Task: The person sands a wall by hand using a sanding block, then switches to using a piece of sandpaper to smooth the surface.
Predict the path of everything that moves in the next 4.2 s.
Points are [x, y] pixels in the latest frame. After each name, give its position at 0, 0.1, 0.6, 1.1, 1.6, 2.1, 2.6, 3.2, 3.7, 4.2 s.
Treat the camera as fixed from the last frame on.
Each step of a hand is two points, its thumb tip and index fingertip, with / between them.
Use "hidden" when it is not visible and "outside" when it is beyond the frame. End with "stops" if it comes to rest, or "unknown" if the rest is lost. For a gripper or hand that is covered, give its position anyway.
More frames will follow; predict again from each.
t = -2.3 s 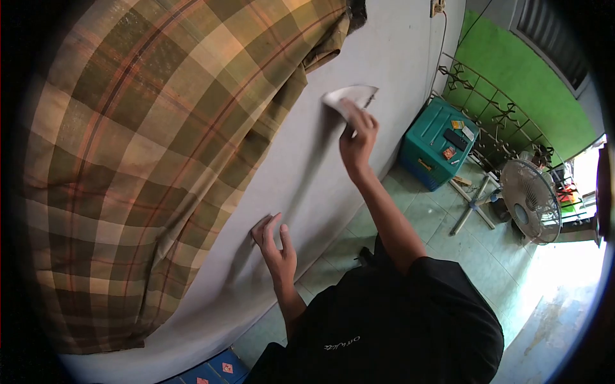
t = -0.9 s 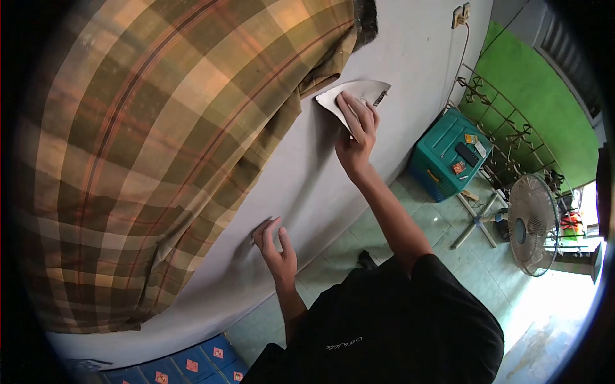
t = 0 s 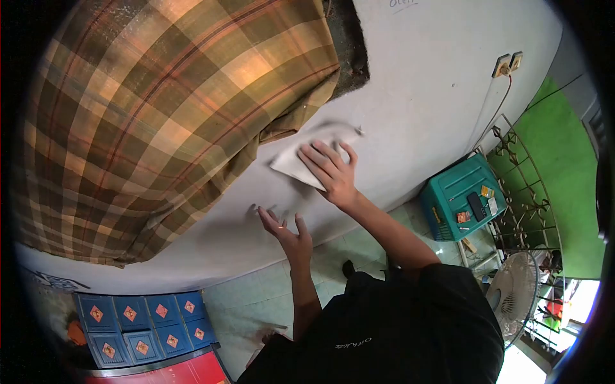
white-backed sandpaper sheet: [313, 154] [339, 167] [373, 128] [404, 85] [407, 68] [400, 7] outside [396, 6] outside outside
left hand: [297, 215]/[261, 207] [301, 214]/[264, 206] [313, 206]/[273, 199] [316, 203]/[273, 198] [318, 199]/[276, 198] [344, 199]/[300, 186] [323, 159]/[264, 170] [325, 153]/[263, 171] stops
right hand: [316, 171]/[307, 150] [332, 177]/[326, 159] [366, 145]/[363, 121] [394, 112]/[390, 83] [396, 99]/[393, 66] [402, 53]/[381, 8] [386, 5]/outside [390, 38]/outside [396, 36]/outside [389, 6]/outside

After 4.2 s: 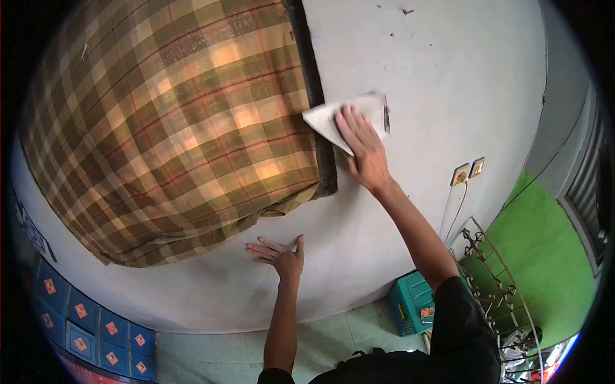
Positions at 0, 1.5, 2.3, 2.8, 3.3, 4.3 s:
white-backed sandpaper sheet: [348, 120] [348, 142] [347, 119] [338, 125] [372, 89] [431, 77]
left hand: [302, 236]/[257, 238] [302, 236]/[258, 237] [303, 236]/[257, 237] [303, 236]/[258, 235] [302, 236]/[257, 237] [360, 232]/[323, 232]
right hand: [353, 146]/[340, 113] [349, 167]/[342, 132] [339, 136]/[339, 106] [334, 141]/[332, 111] [364, 110]/[369, 81] [428, 98]/[428, 69]

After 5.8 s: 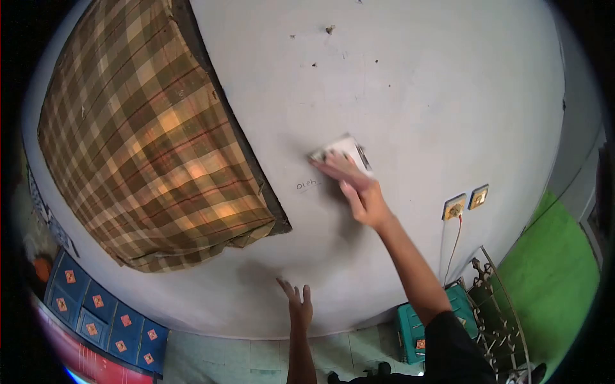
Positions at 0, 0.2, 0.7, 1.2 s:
white-backed sandpaper sheet: [343, 162] [331, 121] [314, 114] [295, 125]
left hand: [307, 284]/[276, 278] [298, 286]/[267, 276] [298, 281]/[268, 271] [304, 271]/[277, 269]
right hand: [341, 177]/[326, 157] [335, 148]/[322, 125] [317, 142]/[309, 118] [300, 155]/[288, 135]

